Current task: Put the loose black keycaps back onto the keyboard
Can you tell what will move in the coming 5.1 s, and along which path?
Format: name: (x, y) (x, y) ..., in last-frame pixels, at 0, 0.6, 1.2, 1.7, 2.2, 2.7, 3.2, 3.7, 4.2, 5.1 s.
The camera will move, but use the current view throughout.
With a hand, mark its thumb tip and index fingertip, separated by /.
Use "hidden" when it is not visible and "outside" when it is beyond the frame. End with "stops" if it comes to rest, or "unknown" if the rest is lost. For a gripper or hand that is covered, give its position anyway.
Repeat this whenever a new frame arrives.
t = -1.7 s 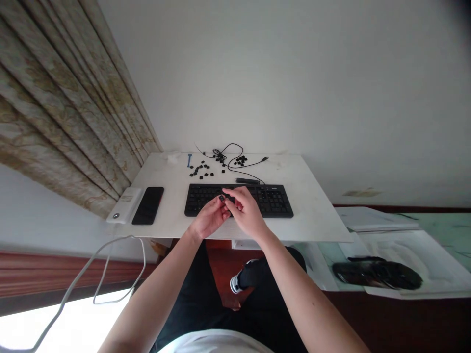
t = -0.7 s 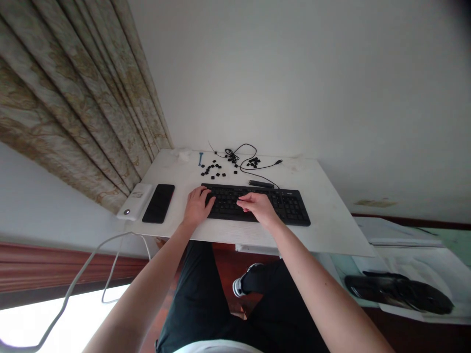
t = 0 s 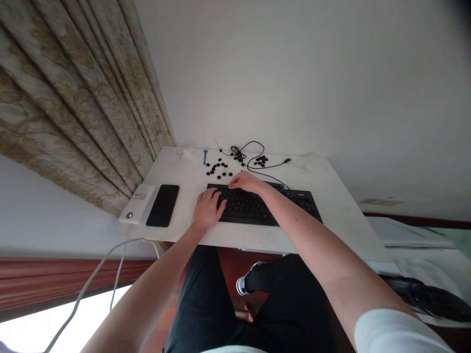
black keycap: hidden hidden hidden hidden hidden (246, 193) (250, 212) (278, 206) (287, 205) (216, 211)
left hand: (224, 202)/(222, 194) (224, 202)/(223, 194) (224, 201)/(223, 194) (223, 194)/(224, 189) (223, 176)/(225, 177) (243, 194)/(243, 190) (248, 211)/(247, 208) (219, 208)/(220, 206) (209, 211)/(211, 207) (208, 210)/(209, 207)
right hand: (229, 189)/(229, 189) (229, 191)/(230, 187) (231, 185)/(233, 185) (266, 203)/(264, 205) (264, 203)/(263, 206) (269, 203)/(266, 204) (248, 218)/(243, 208) (274, 211)/(274, 207) (285, 207)/(287, 206) (216, 212)/(215, 212)

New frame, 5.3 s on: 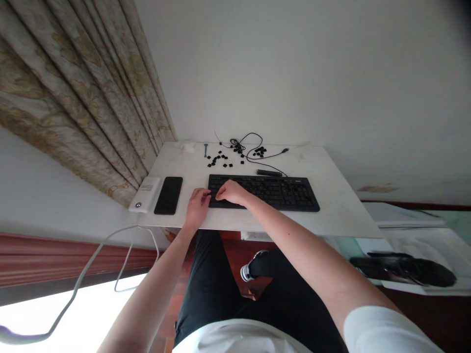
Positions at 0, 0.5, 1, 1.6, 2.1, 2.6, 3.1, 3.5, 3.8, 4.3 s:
black keycap: hidden hidden hidden hidden hidden hidden (237, 181) (240, 197) (246, 203) (279, 201)
left hand: (210, 198)/(212, 194) (209, 197)/(212, 195) (210, 198)/(213, 195) (204, 188)/(207, 184) (227, 168)/(227, 162) (225, 164)/(228, 164) (235, 182)/(235, 180) (238, 200)/(236, 196) (245, 205)/(244, 201) (241, 204)/(244, 201)
right hand: (217, 199)/(216, 199) (217, 202)/(216, 200) (217, 202)/(220, 197) (273, 188)/(277, 197) (273, 189)/(274, 197) (274, 189)/(273, 196) (274, 190)/(273, 197) (254, 198)/(250, 193) (245, 207)/(241, 203) (280, 203)/(275, 202)

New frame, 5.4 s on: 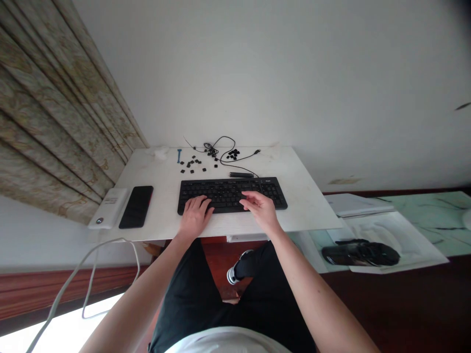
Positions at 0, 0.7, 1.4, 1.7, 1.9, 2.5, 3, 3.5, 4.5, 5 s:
left hand: (211, 209)/(211, 202) (212, 210)/(212, 203) (212, 209)/(212, 203) (212, 209)/(213, 203) (212, 209)/(212, 203) (212, 210)/(213, 203) (212, 209)/(213, 203) (202, 169)/(196, 162) (185, 169)/(188, 168) (196, 168)/(192, 165)
right hand: (240, 201)/(241, 194) (240, 188)/(242, 187) (235, 190)/(235, 191) (236, 191)/(235, 191) (235, 191)/(236, 188) (232, 192)/(243, 190) (246, 194)/(249, 204) stops

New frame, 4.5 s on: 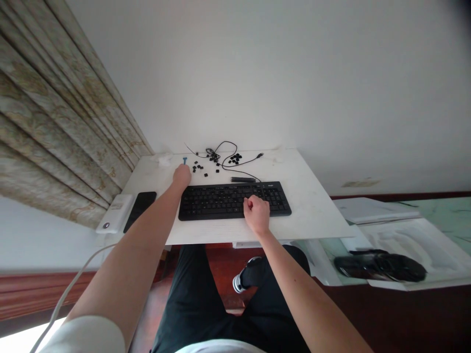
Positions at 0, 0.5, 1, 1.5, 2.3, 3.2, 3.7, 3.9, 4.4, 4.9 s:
black keycap: hidden (197, 173) (205, 195) (209, 210) (221, 203) (266, 180) (255, 184) (256, 184) (259, 188) (258, 189)
left hand: (187, 174)/(189, 173) (196, 174)/(192, 171) (207, 200)/(208, 191) (207, 213)/(210, 202) (192, 210)/(193, 202) (250, 213)/(248, 203) unknown
right hand: (246, 200)/(249, 209) (246, 200)/(249, 209) (232, 199)/(236, 207) (207, 210)/(206, 209) (221, 206)/(222, 202) (264, 187)/(264, 181) (257, 192)/(255, 186) (257, 193)/(255, 187) (258, 194)/(258, 186) (258, 195)/(261, 188)

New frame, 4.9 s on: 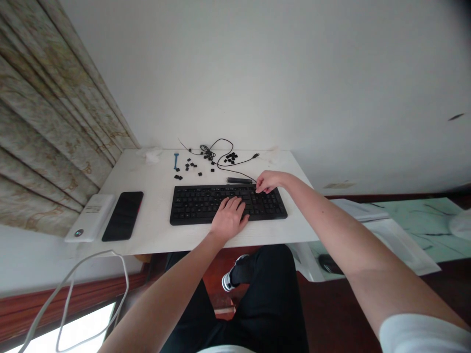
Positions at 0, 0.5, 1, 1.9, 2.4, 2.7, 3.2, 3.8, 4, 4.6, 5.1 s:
black keycap: hidden hidden hidden hidden hidden (197, 173) (199, 172) (215, 198) (214, 203) (213, 207) (201, 205)
left hand: (248, 216)/(247, 206) (248, 217)/(246, 206) (235, 213)/(237, 204) (209, 173)/(205, 161) (201, 174)/(204, 173) (195, 175)/(200, 175) (198, 170)/(203, 171) (214, 196)/(220, 199) (215, 205)/(223, 207) (181, 214)/(179, 218) (191, 215)/(194, 208)
right hand: (256, 197)/(258, 190) (252, 195)/(256, 188) (253, 195)/(260, 188) (285, 196)/(280, 199) (285, 196)/(281, 200) (285, 196)/(281, 200) (284, 196)/(281, 199) (226, 205)/(222, 192) (213, 210)/(205, 205) (208, 214)/(211, 209) (199, 211)/(201, 208)

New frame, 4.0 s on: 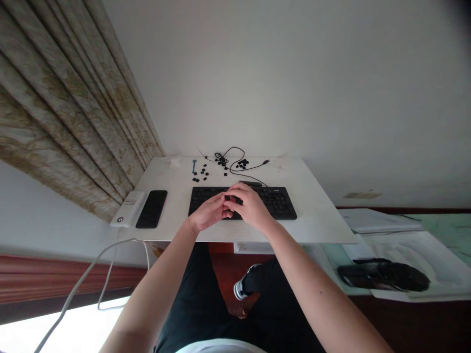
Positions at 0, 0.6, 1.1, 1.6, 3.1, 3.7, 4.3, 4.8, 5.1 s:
black keycap: (227, 196) (225, 203) (215, 202) (212, 200) (212, 205) hidden hidden hidden hidden
left hand: (227, 197)/(233, 201) (198, 208)/(197, 212) (206, 210)/(209, 205) (206, 210)/(210, 202) (206, 210)/(209, 206) (206, 210)/(210, 206) (205, 209)/(208, 205) (196, 179)/(196, 175) (198, 183)/(197, 180)
right hand: (226, 202)/(219, 197) (221, 209)/(224, 205) (214, 208)/(215, 205) (209, 199)/(216, 198) (212, 207)/(211, 209) (212, 209)/(216, 205) (216, 200)/(220, 204) (237, 201)/(240, 210) (235, 202)/(239, 211)

